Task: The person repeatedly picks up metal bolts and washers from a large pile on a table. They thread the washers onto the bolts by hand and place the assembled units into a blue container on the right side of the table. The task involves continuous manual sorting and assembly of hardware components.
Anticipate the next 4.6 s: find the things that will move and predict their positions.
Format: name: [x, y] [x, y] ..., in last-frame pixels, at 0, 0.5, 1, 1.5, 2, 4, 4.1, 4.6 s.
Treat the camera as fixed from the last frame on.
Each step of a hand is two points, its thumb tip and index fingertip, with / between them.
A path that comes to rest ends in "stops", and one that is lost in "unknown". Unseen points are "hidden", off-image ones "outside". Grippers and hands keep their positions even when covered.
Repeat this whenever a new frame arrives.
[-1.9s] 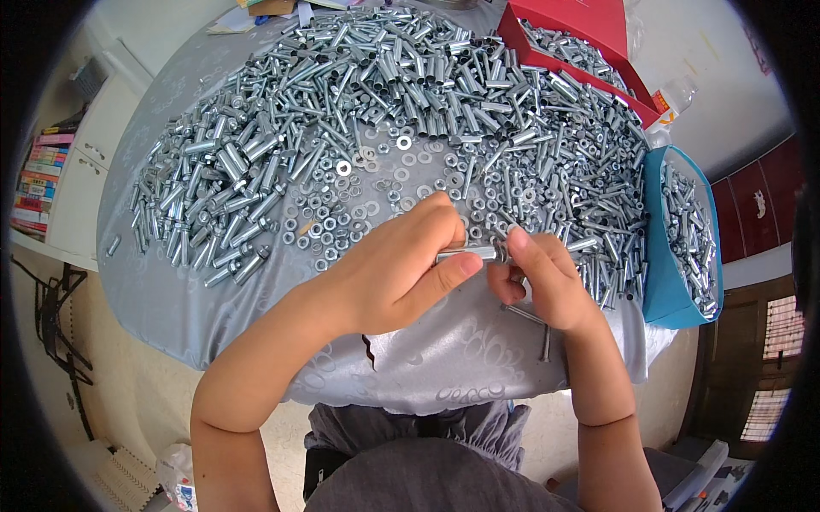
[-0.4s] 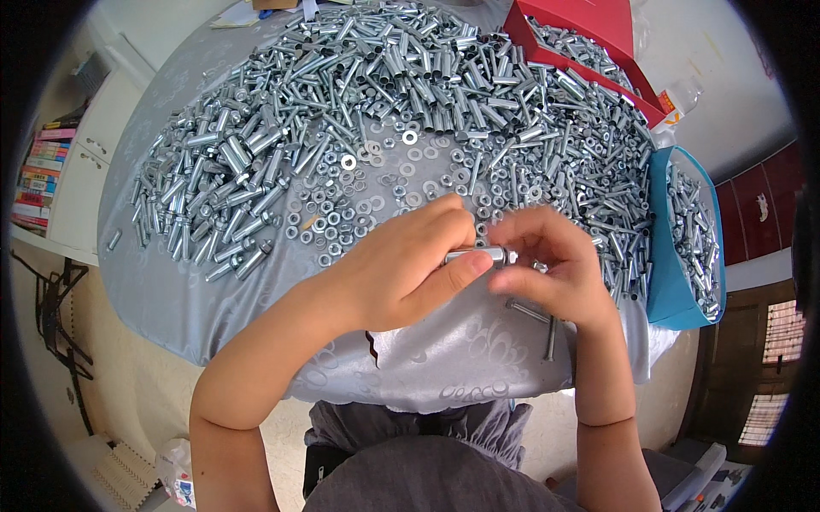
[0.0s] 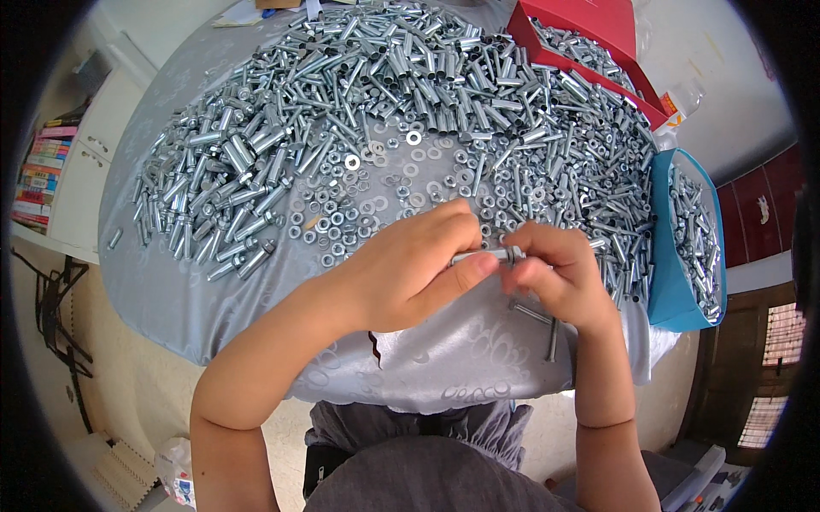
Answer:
assembled silver expansion bolt: [487, 256] [482, 262] [194, 92] hidden hidden hidden hidden hidden
left hand: [488, 268]/[462, 259] [488, 279]/[462, 255] [176, 91]/[208, 106] [207, 84]/[245, 97] [416, 171]/[413, 153] [459, 123]/[448, 119] [456, 123]/[448, 118] [427, 208]/[430, 194]
right hand: [499, 288]/[498, 259] [497, 249]/[494, 267] [562, 190]/[542, 203] [563, 190]/[547, 204] [620, 161]/[604, 165] [552, 188]/[552, 170] [553, 187]/[553, 169] [517, 229]/[527, 204]

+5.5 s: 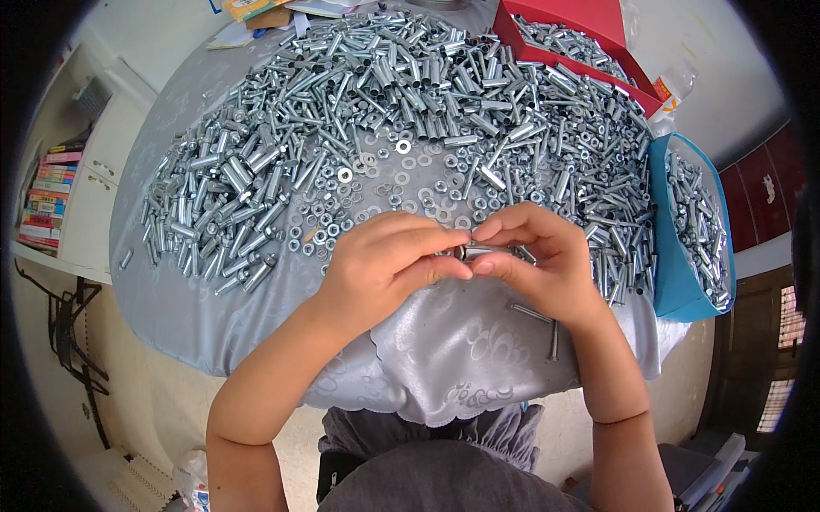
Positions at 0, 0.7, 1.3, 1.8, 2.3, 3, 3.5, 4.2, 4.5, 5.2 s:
silver expansion bolt: [461, 252] [452, 254] [395, 185] [420, 203] [422, 201] [448, 244] [452, 236] [276, 123] [299, 131] [414, 214]
silver metal sleeve: [484, 252] [456, 252] [391, 186] [418, 203] [420, 201] [450, 244] [452, 236] [276, 123] [299, 131] [414, 214]
flat metal washer: hidden hidden hidden [479, 222] [472, 223] [478, 243] [480, 234] [288, 112] hidden hidden
left hand: [455, 269]/[457, 235] [463, 271]/[443, 253] [360, 175]/[358, 230] [394, 190]/[391, 237] [398, 189]/[385, 238] [429, 218]/[421, 265] [429, 210]/[417, 262] [256, 118]/[265, 169] [283, 121]/[287, 172] [403, 189]/[376, 235]
right hand: [480, 261]/[482, 235] [485, 252]/[466, 233] [484, 233]/[480, 216] [484, 232]/[485, 219] [489, 230]/[483, 219] [485, 244]/[487, 228] [485, 244]/[491, 229] [369, 192]/[360, 172] [368, 195]/[373, 185] [478, 242]/[482, 232]

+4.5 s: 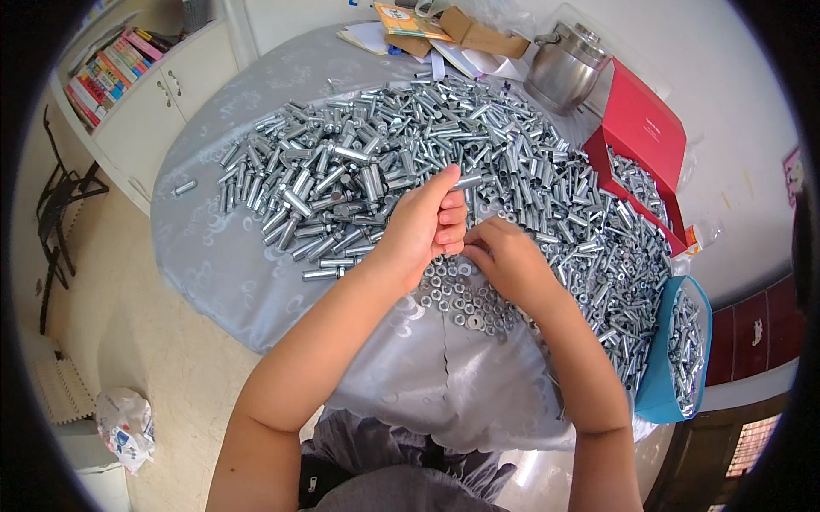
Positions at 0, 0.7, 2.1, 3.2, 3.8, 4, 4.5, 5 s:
silver expansion bolt: [468, 183] [522, 283] [529, 313] [530, 303] [533, 303] [536, 310] [534, 320] [537, 327]
silver metal sleeve: [468, 183] [522, 283] [529, 313] [530, 303] [533, 303] [539, 309] [538, 321] [539, 327]
flat metal washer: hidden hidden [538, 318] [539, 308] [542, 308] [548, 312] [548, 322] [548, 333]
thin spring washer: hidden [555, 313] [537, 321] [541, 309] [545, 309] hidden hidden hidden
silver hex nut: hidden hidden hidden [547, 311] [545, 313] [550, 314] [549, 327] [552, 334]
left hand: [456, 167]/[442, 209] [520, 263]/[489, 288] [526, 288]/[499, 313] [526, 278]/[497, 307] [529, 279]/[505, 310] [532, 296]/[512, 322] [535, 318]/[512, 328] [534, 320]/[510, 333]
right hand: [470, 251]/[475, 244] [550, 317]/[553, 311] [534, 330]/[539, 316] [544, 321]/[553, 299] [543, 323]/[553, 303] [549, 318]/[547, 313] [546, 324]/[543, 327] [544, 332]/[542, 322]

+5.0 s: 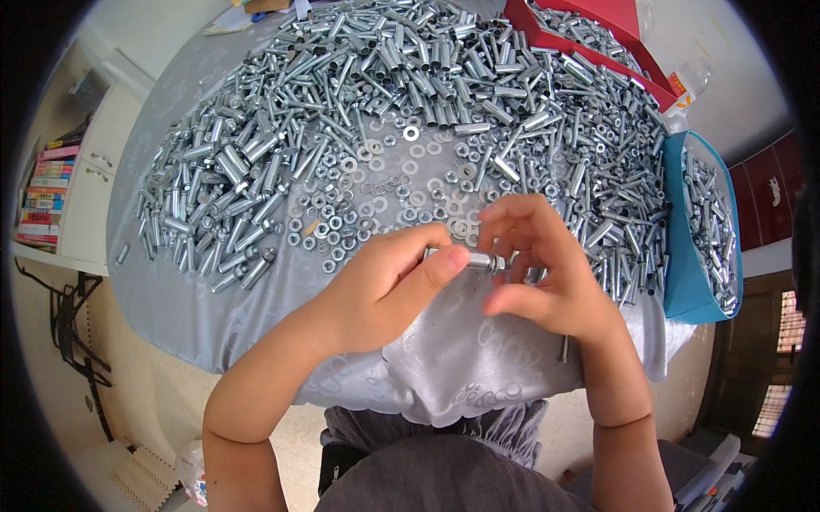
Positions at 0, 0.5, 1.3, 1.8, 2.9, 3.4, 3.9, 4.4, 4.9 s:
silver expansion bolt: [473, 260] [471, 260] [469, 261] [467, 252] [167, 145] hidden hidden hidden hidden
silver metal sleeve: [477, 260] [475, 260] [472, 261] [471, 252] [167, 145] hidden hidden hidden hidden
silver expansion bolt: hidden hidden hidden hidden hidden hidden hidden [506, 170] [498, 191]
silver metal sleeve: hidden hidden hidden hidden hidden hidden hidden [519, 229] [578, 185]
right hand: [482, 266]/[483, 249] [478, 293]/[479, 275] [485, 255]/[496, 277] [479, 273]/[497, 267] [601, 171]/[578, 180] [612, 161]/[591, 163] [606, 149]/[592, 158] [510, 239]/[525, 223] [570, 204]/[577, 192]

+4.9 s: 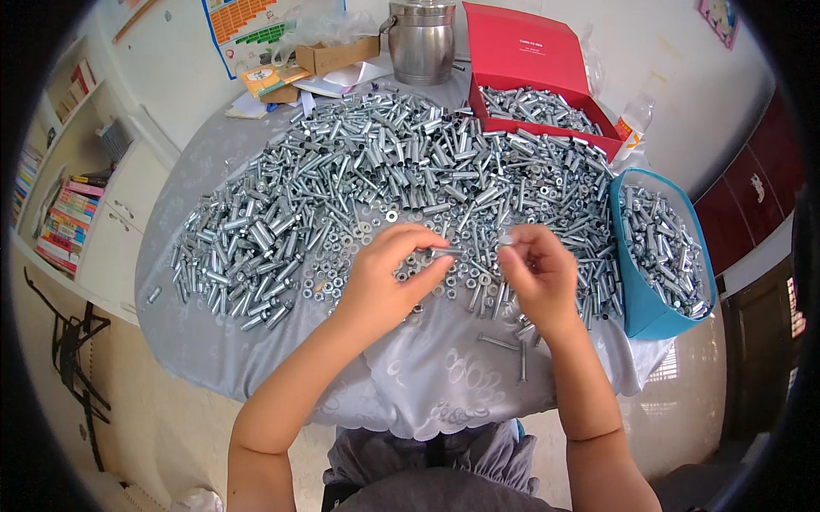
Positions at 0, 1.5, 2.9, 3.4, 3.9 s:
silver expansion bolt: [445, 252] [441, 284] [389, 259] [400, 268] [424, 292]
silver metal sleeve: [505, 239] [449, 288] [387, 259] [398, 268] [424, 292]
flat metal washer: hidden hidden hidden [420, 323] [446, 294]
left hand: [440, 265]/[440, 247] [448, 307]/[432, 273] [372, 238]/[363, 286] [384, 246]/[381, 290] [414, 267]/[403, 310]
right hand: [500, 254]/[505, 245] [449, 303]/[455, 261] [436, 328]/[421, 316] [435, 321]/[432, 313] [449, 300]/[453, 286]

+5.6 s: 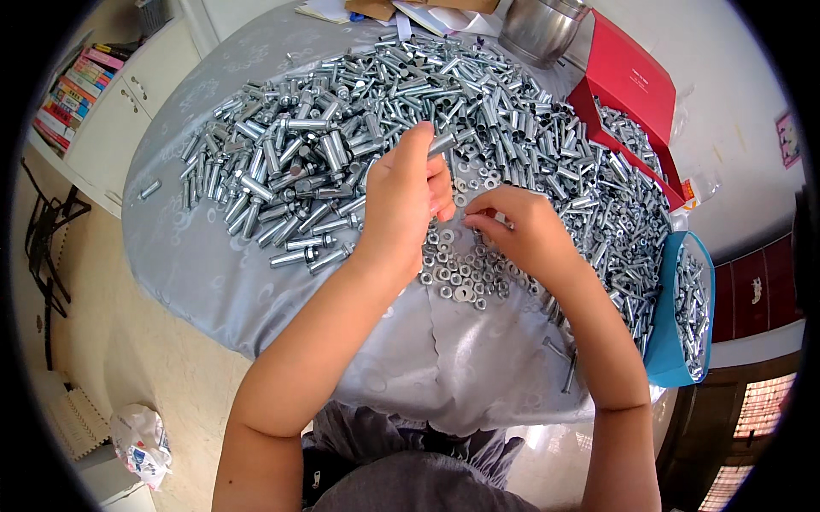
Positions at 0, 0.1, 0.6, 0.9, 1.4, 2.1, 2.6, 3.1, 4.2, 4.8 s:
silver expansion bolt: [441, 145] [449, 150] [520, 237] [535, 285] [538, 293] [536, 291] [523, 250] [526, 256] [529, 281] [531, 286]
silver metal sleeve: [441, 145] [449, 150] [520, 237] [535, 285] [538, 293] [536, 291] [522, 250] [525, 256] [532, 281] [535, 286]
flat metal washer: hidden hidden [532, 240] [544, 289] [547, 298] [546, 295] [534, 253] [538, 259] [541, 285] [543, 289]
thin spring washer: [464, 216] [474, 228] [545, 288] [552, 295] [557, 304] [547, 296] [536, 254] [539, 260] [542, 286] [545, 289]
silver hex nut: hidden hidden hidden hidden hidden hidden [503, 289] [560, 269] [548, 288] [545, 293]
left hand: [428, 124]/[417, 180] [435, 128]/[423, 184] [515, 205]/[484, 251] [537, 251]/[501, 294] [540, 259]/[500, 301] [538, 261]/[507, 301] [517, 217]/[498, 262] [523, 225]/[500, 268] [539, 257]/[502, 286] [539, 256]/[500, 289]
right hand: [475, 226]/[476, 214] [488, 235]/[488, 223] [546, 295]/[552, 278] [553, 304]/[561, 286] [554, 313]/[565, 293] [541, 309]/[553, 287] [512, 305]/[518, 280] [550, 285]/[561, 260] [541, 302]/[548, 285] [539, 306]/[539, 291]

